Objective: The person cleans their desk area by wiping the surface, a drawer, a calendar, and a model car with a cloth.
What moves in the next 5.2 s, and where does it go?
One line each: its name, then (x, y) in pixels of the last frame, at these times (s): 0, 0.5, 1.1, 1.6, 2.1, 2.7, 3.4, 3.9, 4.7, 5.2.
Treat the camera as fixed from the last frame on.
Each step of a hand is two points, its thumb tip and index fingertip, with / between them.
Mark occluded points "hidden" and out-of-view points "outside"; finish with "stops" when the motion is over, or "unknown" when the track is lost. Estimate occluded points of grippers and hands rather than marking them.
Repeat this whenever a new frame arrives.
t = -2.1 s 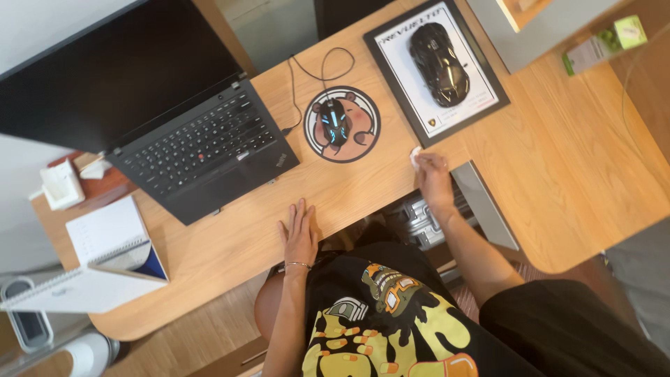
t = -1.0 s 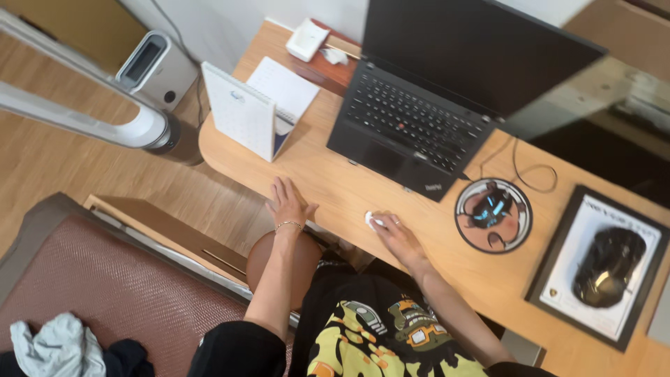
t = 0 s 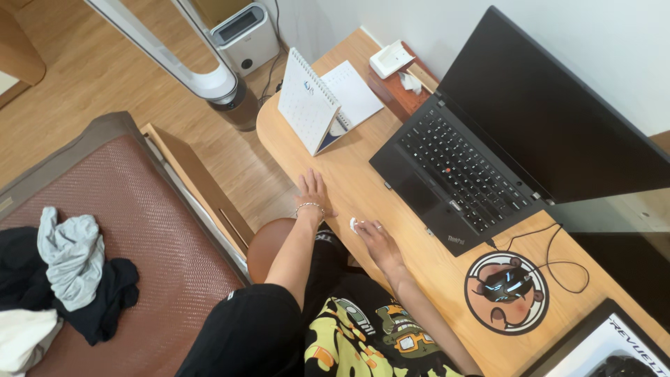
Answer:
small crumpled white wipe: (355, 224) (334, 197) (334, 164) (376, 172) (392, 158) (410, 143) (395, 146) (382, 150) (383, 184) (354, 165)
white spiral-bound desk calendar: (311, 104) (311, 104) (311, 104) (311, 104) (311, 104) (311, 104) (311, 104) (311, 104) (360, 128) (340, 78)
left hand: (336, 217)/(317, 173) (320, 221)/(305, 172) (314, 208)/(306, 173) (278, 166)/(281, 146) (283, 170)/(301, 147) (280, 160)/(298, 137) (274, 149)/(289, 137) (274, 138)/(287, 137) (342, 119)/(350, 117) (312, 62)/(319, 61)
right hand: (371, 238)/(356, 226) (346, 215)/(337, 202) (328, 186)/(335, 167) (372, 170)/(373, 173) (380, 187)/(385, 177) (390, 163)/(404, 143) (371, 172)/(392, 146) (365, 171)/(376, 153) (368, 196)/(378, 182) (336, 178)/(354, 166)

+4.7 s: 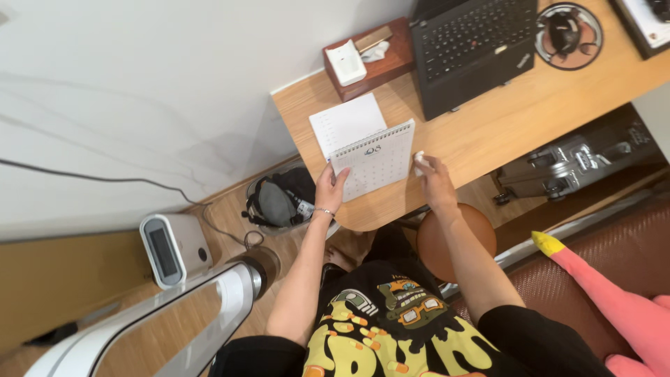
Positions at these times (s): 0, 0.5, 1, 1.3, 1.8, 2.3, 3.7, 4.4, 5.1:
small crumpled white wipe: (420, 159) (395, 179) (312, 239) (347, 179) (322, 159) (292, 154) (293, 83) (279, 107) (329, 172)
white spiral-bound desk calendar: (372, 159) (338, 169) (223, 136) (136, 160) (95, 163) (76, 166) (82, 179) (88, 200) (118, 185)
left hand: (348, 170)/(345, 161) (300, 180)/(297, 171) (195, 168)/(190, 162) (130, 196)/(125, 190) (105, 216)/(93, 210) (96, 224)/(89, 220) (116, 238)/(108, 236) (131, 248)/(121, 246) (133, 235)/(123, 232)
right hand: (425, 178)/(415, 163) (399, 201)/(397, 180) (333, 239)/(314, 239) (361, 192)/(350, 186) (335, 172)/(328, 166) (306, 156)/(303, 148) (291, 106)/(296, 87) (301, 123)/(286, 113) (340, 181)/(333, 175)

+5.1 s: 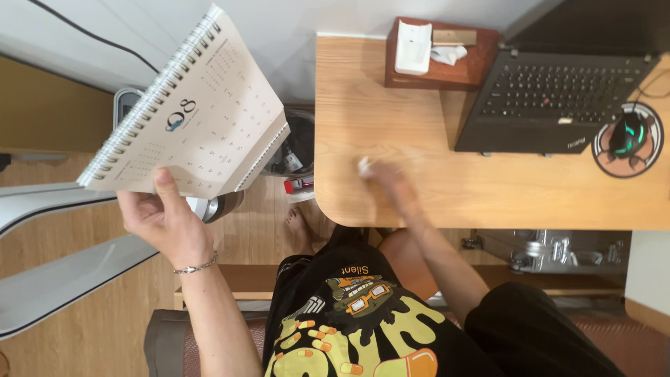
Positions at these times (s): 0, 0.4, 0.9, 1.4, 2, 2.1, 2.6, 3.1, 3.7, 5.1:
small crumpled white wipe: (364, 167) (345, 174) (434, 168) (317, 180) (316, 113) (318, 100) (350, 153) (457, 196) (455, 190) hidden
white spiral-bound desk calendar: (197, 120) (212, 123) (198, 119) (194, 130) (198, 150) (198, 145) (246, 114) (414, 101) (435, 111) (370, 185)
left hand: (162, 168)/(149, 158) (173, 168)/(161, 160) (162, 168)/(136, 151) (153, 178)/(136, 165) (149, 196)/(141, 183) (146, 194)/(140, 180) (163, 166)/(160, 152) (344, 98)/(344, 65) (420, 99)/(420, 75) (338, 203)/(347, 195)
right hand: (372, 180)/(367, 171) (354, 187)/(348, 180) (434, 179)/(432, 170) (325, 198)/(318, 193) (334, 125)/(321, 121) (329, 109)/(318, 104) (352, 161)/(351, 152) (467, 196)/(465, 190) (432, 184)/(453, 165) (407, 172)/(405, 160)

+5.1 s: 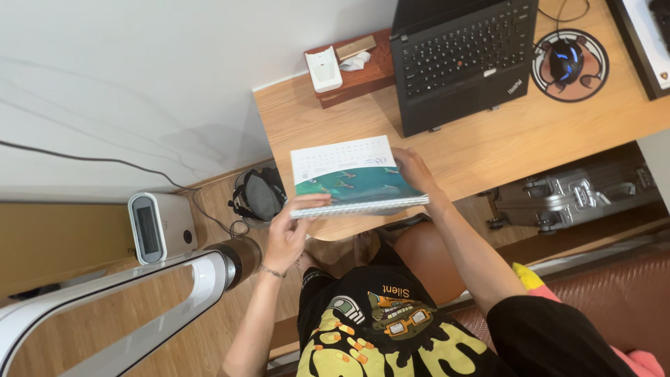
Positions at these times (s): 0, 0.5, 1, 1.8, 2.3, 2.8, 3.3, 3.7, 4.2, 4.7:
small crumpled white wipe: hidden (392, 177) (398, 167) (409, 149) (342, 153) (267, 192) (242, 169) (252, 115) (260, 91) (271, 98)
white spiral-bound desk calendar: (354, 188) (326, 171) (368, 164) (363, 166) (373, 177) (386, 165) stops
left hand: (315, 214)/(321, 204) (302, 211)/(308, 198) (337, 184)/(337, 164) (329, 171)/(318, 153) (324, 185)/(309, 167) (272, 187)/(275, 182) (250, 168)/(254, 162) (251, 117)/(248, 111) (260, 98)/(260, 91) (270, 106)/(270, 97)
right hand: (386, 167)/(382, 156) (382, 175)/(380, 172) (386, 141)/(382, 145) (411, 128)/(403, 134) (346, 164)/(345, 144) (261, 197)/(258, 183) (234, 170)/(233, 156) (251, 203)/(246, 195) (250, 216)/(243, 210) (259, 212)/(253, 207)

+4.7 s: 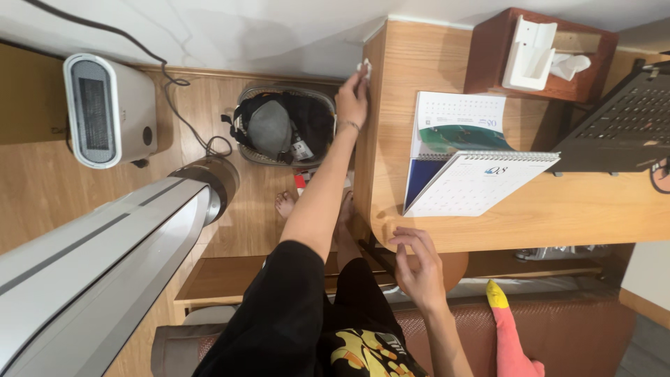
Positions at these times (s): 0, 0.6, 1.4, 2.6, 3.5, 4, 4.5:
small crumpled white wipe: (365, 68) (363, 81) (355, 107) (353, 139) (350, 149) (312, 152) (320, 158)
left hand: (363, 79)/(363, 66) (362, 88)/(367, 77) (349, 116)/(357, 101) (350, 162)/(351, 142) (351, 159)/(353, 145) (315, 160)/(313, 145) (322, 161)/(323, 151)
right hand: (400, 246)/(393, 239) (396, 241)/(392, 234) (402, 188)/(402, 166) (416, 194)/(416, 170) (423, 195)/(422, 174) stops

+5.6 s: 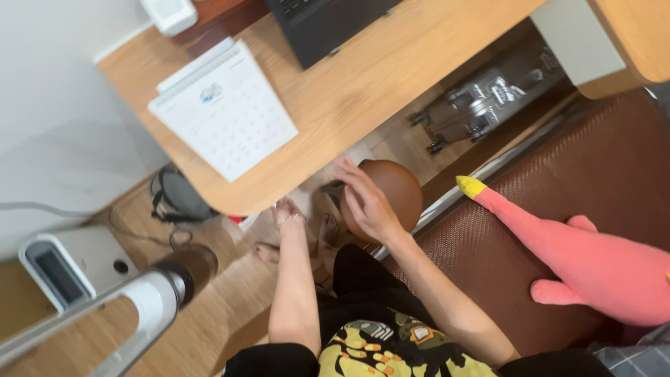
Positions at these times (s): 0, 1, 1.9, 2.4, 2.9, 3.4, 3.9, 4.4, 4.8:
small crumpled white wipe: (278, 203) (279, 190) (202, 274) (181, 318) outside outside outside outside hidden
left hand: (275, 191)/(270, 187) (275, 195)/(275, 189) (202, 284)/(199, 279) (182, 329)/(182, 321) outside outside outside outside (46, 367)/(67, 364)
right hand: (347, 189)/(335, 173) (344, 189)/(333, 178) (227, 263)/(209, 263) (193, 322)/(181, 329) outside outside outside outside outside

